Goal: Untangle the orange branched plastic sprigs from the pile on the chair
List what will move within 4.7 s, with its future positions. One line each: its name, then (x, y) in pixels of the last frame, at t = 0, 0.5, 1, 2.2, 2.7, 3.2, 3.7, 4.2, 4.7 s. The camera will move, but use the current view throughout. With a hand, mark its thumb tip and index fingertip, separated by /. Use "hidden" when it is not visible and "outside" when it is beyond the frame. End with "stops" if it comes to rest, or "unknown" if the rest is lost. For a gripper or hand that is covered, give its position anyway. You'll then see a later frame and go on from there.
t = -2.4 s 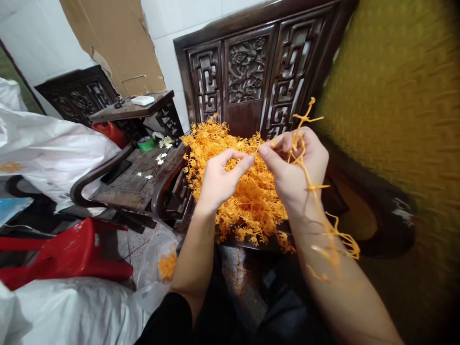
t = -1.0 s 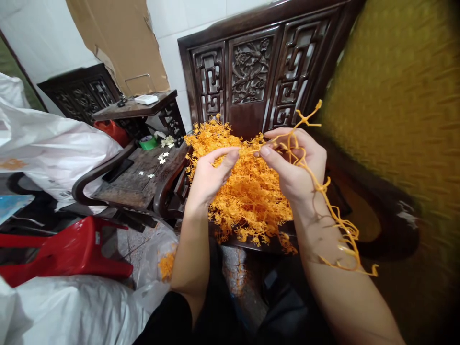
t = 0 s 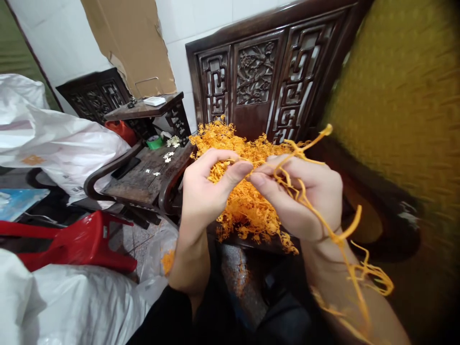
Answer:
orange branched plastic sprig: (316, 213) (329, 200) (310, 217) hidden hidden (267, 329) hidden hidden hidden
left hand: (255, 164)/(243, 166) (255, 176)/(243, 165) (243, 154)/(237, 159) (159, 247)/(157, 253) (166, 235)/(165, 237) (242, 220)/(243, 205) (247, 195)/(249, 192) (252, 188)/(255, 184) (280, 203)/(287, 183)
right hand: (248, 178)/(263, 194) (249, 170)/(253, 180) (240, 170)/(252, 184) unknown

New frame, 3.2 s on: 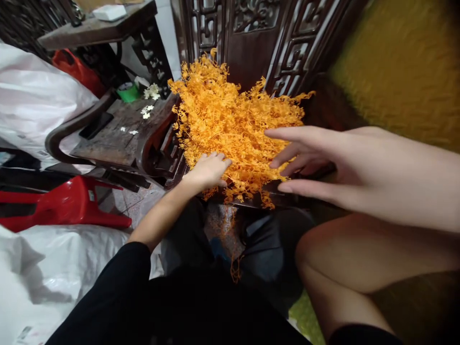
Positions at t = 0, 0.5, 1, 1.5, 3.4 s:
left hand: (226, 179)/(228, 164) (233, 155)/(236, 152) (239, 145)/(242, 141) (266, 159)/(277, 136) (240, 147)/(242, 131)
right hand: (270, 174)/(259, 152) (227, 230)/(229, 227) (241, 172)/(244, 170) (277, 58)/(264, 65) unknown

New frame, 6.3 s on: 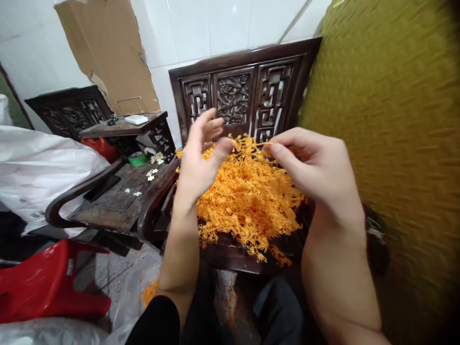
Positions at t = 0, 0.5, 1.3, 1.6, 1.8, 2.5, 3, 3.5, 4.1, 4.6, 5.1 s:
orange branched plastic sprig: (246, 158) (243, 175) (243, 173) (243, 171) (233, 177) (236, 193) (255, 204) (246, 195) (251, 187) (248, 191) (239, 185)
left hand: (230, 138)/(219, 109) (232, 167)/(249, 156) (233, 166)/(227, 150) (213, 156)/(215, 156) (217, 151)/(218, 146) (227, 159)/(222, 161) (176, 143)/(175, 156) (233, 158)/(228, 174) (225, 151)/(232, 164) (241, 168)/(234, 179) (239, 160)/(232, 167)
right hand: (269, 147)/(266, 151) (253, 159)/(251, 155) (255, 162)/(244, 151) (245, 169)/(248, 144) (241, 175)/(238, 161) (229, 171)/(225, 169) (241, 178)/(247, 190) (236, 163)/(238, 176) (246, 152)/(245, 150) (241, 153)/(244, 156) (230, 160)/(236, 154)

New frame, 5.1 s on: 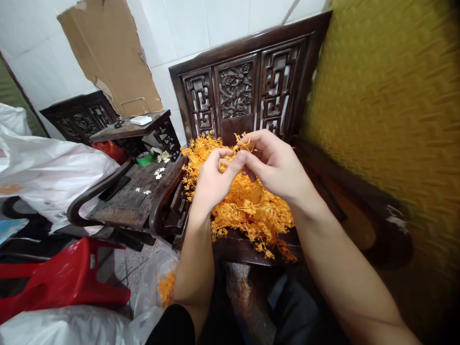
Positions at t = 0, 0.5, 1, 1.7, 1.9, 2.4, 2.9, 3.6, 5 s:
orange branched plastic sprig: (246, 177) (257, 177) (255, 175) (272, 159) (261, 174) (244, 177) (243, 176) (241, 179) (242, 181)
left hand: (244, 153)/(237, 161) (247, 163)/(232, 179) (246, 152)/(251, 165) (221, 153)/(224, 162) (226, 150)/(232, 146) (243, 159)/(237, 163) (236, 159)/(232, 156) (228, 164)/(234, 160) (216, 163)/(218, 159)
right hand: (235, 153)/(240, 147) (260, 135)/(261, 132) (256, 135)/(254, 132) (279, 126)/(283, 122) (264, 145)/(264, 141) (241, 157)/(244, 151) (238, 155)/(241, 150) (232, 160)/(235, 157) (236, 153)/(237, 151)

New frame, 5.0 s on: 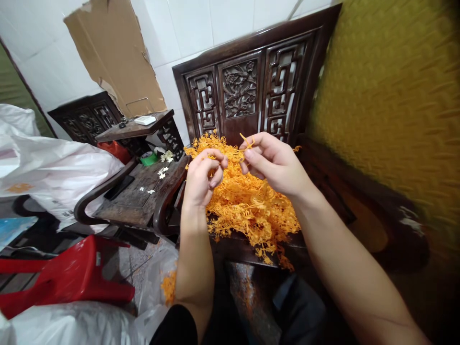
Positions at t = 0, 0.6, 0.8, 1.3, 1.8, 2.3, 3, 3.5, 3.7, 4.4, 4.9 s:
orange branched plastic sprig: (248, 180) (246, 183) (256, 188) (271, 161) (256, 159) (252, 154) (291, 148) (286, 148) (288, 149) (268, 154) (265, 152)
left hand: (221, 162)/(223, 158) (239, 153)/(233, 163) (219, 146)/(215, 160) unknown
right hand: (242, 152)/(242, 150) (241, 155)/(239, 152) (259, 141)/(260, 136) (268, 139)/(272, 110) (264, 152)/(274, 92) (243, 151)/(250, 159) (296, 111)/(295, 124) (285, 113)/(285, 129) (288, 111)/(287, 126) (244, 164)/(251, 157) (246, 164)/(261, 167)

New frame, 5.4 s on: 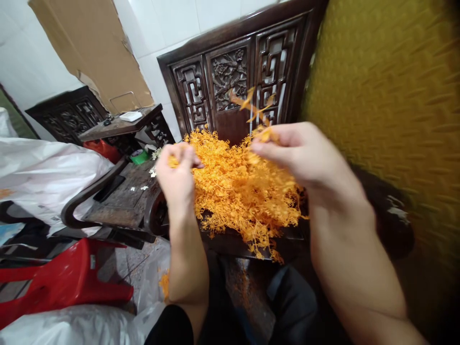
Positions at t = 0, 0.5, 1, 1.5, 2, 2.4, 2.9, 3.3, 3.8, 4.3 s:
orange branched plastic sprig: (264, 142) (265, 140) (246, 159) (255, 159) (270, 138) (257, 140) (261, 130) (271, 137) (265, 137) (256, 142)
left hand: (200, 148)/(182, 165) (214, 150)/(213, 151) (234, 153)/(227, 157) (197, 134)/(195, 151) (224, 145)/(227, 148) (241, 151)/(236, 165) (247, 163)/(236, 181) (227, 156)/(229, 148) (216, 156)/(206, 153) (238, 152)/(231, 145)
right hand: (249, 148)/(269, 156) (242, 148)/(251, 160) (226, 170)/(247, 178) (237, 161)/(263, 170) (243, 137)/(244, 135) (235, 147)/(234, 149) (260, 125)/(258, 132) (255, 135)/(254, 140) (243, 134)/(244, 141) (234, 139)/(240, 148)

